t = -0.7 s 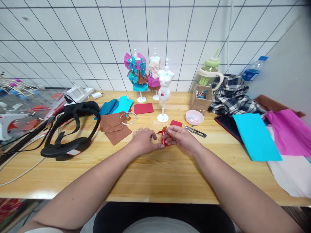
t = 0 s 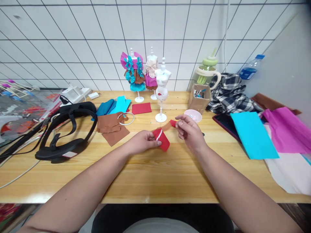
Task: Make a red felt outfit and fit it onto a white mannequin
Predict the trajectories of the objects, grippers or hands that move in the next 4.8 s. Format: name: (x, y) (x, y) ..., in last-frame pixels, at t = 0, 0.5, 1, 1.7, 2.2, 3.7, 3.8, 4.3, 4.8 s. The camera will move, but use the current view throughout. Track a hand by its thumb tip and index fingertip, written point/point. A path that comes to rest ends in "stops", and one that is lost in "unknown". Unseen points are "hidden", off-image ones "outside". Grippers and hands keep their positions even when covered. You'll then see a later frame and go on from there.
red felt piece: (162, 140) (159, 149) (163, 147) (162, 143) (163, 144) (160, 143) (160, 143) (161, 145) (159, 136)
brown felt strip: (166, 127) (157, 138) (160, 135) (164, 131) (160, 132) (159, 131) (159, 132) (161, 134) (164, 134)
white tape backing strip: (159, 135) (160, 144) (165, 142) (161, 135) (161, 138) hidden hidden hidden (169, 125)
left hand: (164, 144)/(165, 144) (161, 152)/(160, 153) (160, 143)/(161, 130) (162, 138)/(162, 139) (161, 139)/(162, 140) (158, 136)/(160, 137) (158, 137)/(160, 139) (160, 139)/(160, 141) (154, 130)/(153, 131)
right hand: (178, 124)/(175, 118) (163, 145)/(161, 142) (164, 143)/(164, 143) (165, 137)/(164, 137) (165, 137)/(164, 138) (163, 138)/(160, 136) (163, 138)/(161, 137) (163, 138)/(163, 139) (174, 126)/(174, 128)

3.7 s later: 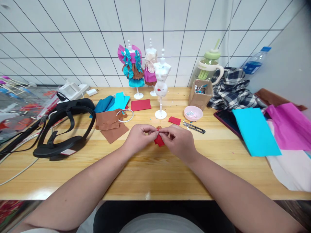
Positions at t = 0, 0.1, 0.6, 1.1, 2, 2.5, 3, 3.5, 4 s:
red felt piece: (159, 140) (159, 141) (160, 142) (159, 133) (157, 136) (163, 127) (169, 151) (166, 144) (166, 143)
brown felt strip: (158, 128) (158, 129) (160, 131) (163, 131) (169, 132) (165, 131) (163, 145) (166, 134) (165, 132)
left hand: (158, 133)/(159, 134) (158, 134)/(159, 136) (159, 136)/(159, 138) (153, 127)/(152, 128) (147, 129)/(147, 130) (150, 128)/(151, 122) (167, 164)/(173, 131) (158, 134)/(160, 134) (157, 135)/(155, 137)
right hand: (162, 135)/(160, 133) (163, 135)/(160, 134) (162, 135)/(163, 136) (174, 123)/(174, 125) (168, 129)/(167, 131) (179, 123)/(175, 124) (172, 143)/(172, 144) (177, 132)/(176, 136) (178, 129)/(177, 131)

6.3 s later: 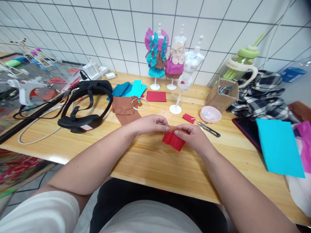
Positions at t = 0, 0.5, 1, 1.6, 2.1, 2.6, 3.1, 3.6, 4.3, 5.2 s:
red felt piece: (173, 140) (175, 128) (170, 125) (169, 124) (167, 123) (169, 127) (169, 126) (169, 124) (170, 125) (171, 130)
brown felt strip: (173, 129) (182, 117) (179, 125) (180, 123) (179, 124) (178, 126) (180, 125) (180, 126) (177, 133) hidden
white tape backing strip: hidden hidden hidden hidden hidden (176, 119) (177, 119) (178, 121) (180, 125) hidden
left hand: (170, 130)/(168, 130) (171, 111)/(174, 118) (178, 126)/(177, 125) (178, 127)/(175, 127) (176, 126)/(173, 127) (178, 127)/(177, 126) (178, 130)/(177, 127) (179, 129)/(178, 127) (177, 132)/(175, 132) (178, 135)/(175, 138)
right hand: (174, 132)/(170, 132) (180, 122)/(180, 119) (180, 123)/(180, 122) (178, 124)/(178, 123) (178, 126)/(178, 126) (177, 125)/(178, 127) (177, 126)/(183, 123) (179, 127)/(180, 115) (180, 127)/(181, 119) (180, 129)/(180, 130)

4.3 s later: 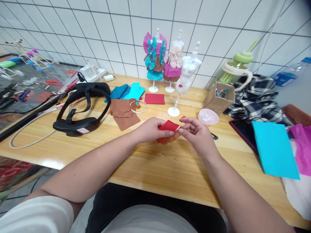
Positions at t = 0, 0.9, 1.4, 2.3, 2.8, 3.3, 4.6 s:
brown felt strip: (175, 137) hidden hidden (166, 135) (169, 135) (170, 135) (170, 139)
white tape backing strip: (178, 128) hidden hidden (173, 123) stops
left hand: (175, 135)/(173, 135) (176, 138)/(173, 141) (177, 137)/(173, 135) (173, 128)/(169, 130) (177, 129)/(172, 132) (175, 129)/(171, 133) (176, 131)/(171, 134)
right hand: (178, 130)/(180, 122) (178, 133)/(178, 133) (178, 131)/(179, 132) (175, 136)/(173, 136) (179, 131)/(175, 130) (179, 129)/(177, 129) (179, 130)/(178, 130)

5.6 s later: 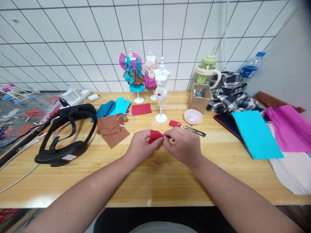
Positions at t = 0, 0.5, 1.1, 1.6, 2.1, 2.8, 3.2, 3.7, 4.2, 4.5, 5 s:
brown felt strip: (159, 145) (158, 143) (160, 143) (160, 143) (160, 144) (160, 149) (157, 147) (160, 146) (162, 144) (164, 142) (164, 138)
white tape backing strip: (161, 132) (160, 132) hidden hidden hidden (169, 133) (176, 139) hidden hidden hidden hidden
left hand: (162, 138)/(161, 144) (162, 136)/(158, 141) (162, 138)/(157, 144) (161, 138)/(158, 144) (160, 139)/(160, 143) (165, 142)/(162, 145) (162, 136)/(162, 136) (160, 131)/(162, 136) (161, 133)/(164, 137) (164, 139)/(166, 142) (166, 141)/(163, 143)
right hand: (167, 136)/(167, 138) (165, 136)/(163, 135) (164, 138)/(161, 138) (165, 138)/(162, 137) (165, 137)/(164, 138) (173, 131)/(173, 132) (183, 132)/(173, 121) (163, 141)/(160, 137) (163, 137)/(163, 136) (167, 134)/(166, 134) (167, 132)/(168, 131)

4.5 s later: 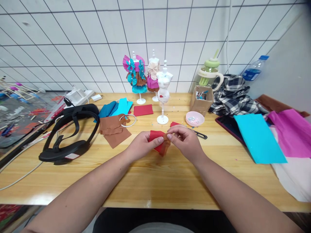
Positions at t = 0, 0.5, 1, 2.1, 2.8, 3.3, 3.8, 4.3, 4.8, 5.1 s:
red felt piece: (157, 140) (156, 139) (156, 141) (157, 143) (152, 145) (148, 146) (148, 144) stops
brown felt strip: (166, 144) (165, 139) (163, 147) (164, 148) (161, 150) (156, 148) (154, 146) stops
black-handled thread snips: (201, 135) (201, 135) (201, 135) (201, 135) (201, 135) (193, 130) (188, 128) (165, 135) stops
left hand: (166, 141)/(167, 144) (167, 143)/(165, 144) (166, 144)/(165, 144) (167, 145)/(164, 148) (158, 156)/(162, 145) (162, 142)/(158, 138) (158, 137)/(157, 137) (157, 135)/(156, 135) (160, 138)/(159, 137) (160, 138)/(159, 138)
right hand: (168, 135)/(168, 135) (169, 134)/(169, 133) (166, 138)/(166, 136) (166, 138)/(169, 134) (165, 140)/(166, 132) (186, 130)/(188, 132) (191, 132)/(190, 132) (168, 137)/(170, 145) stops

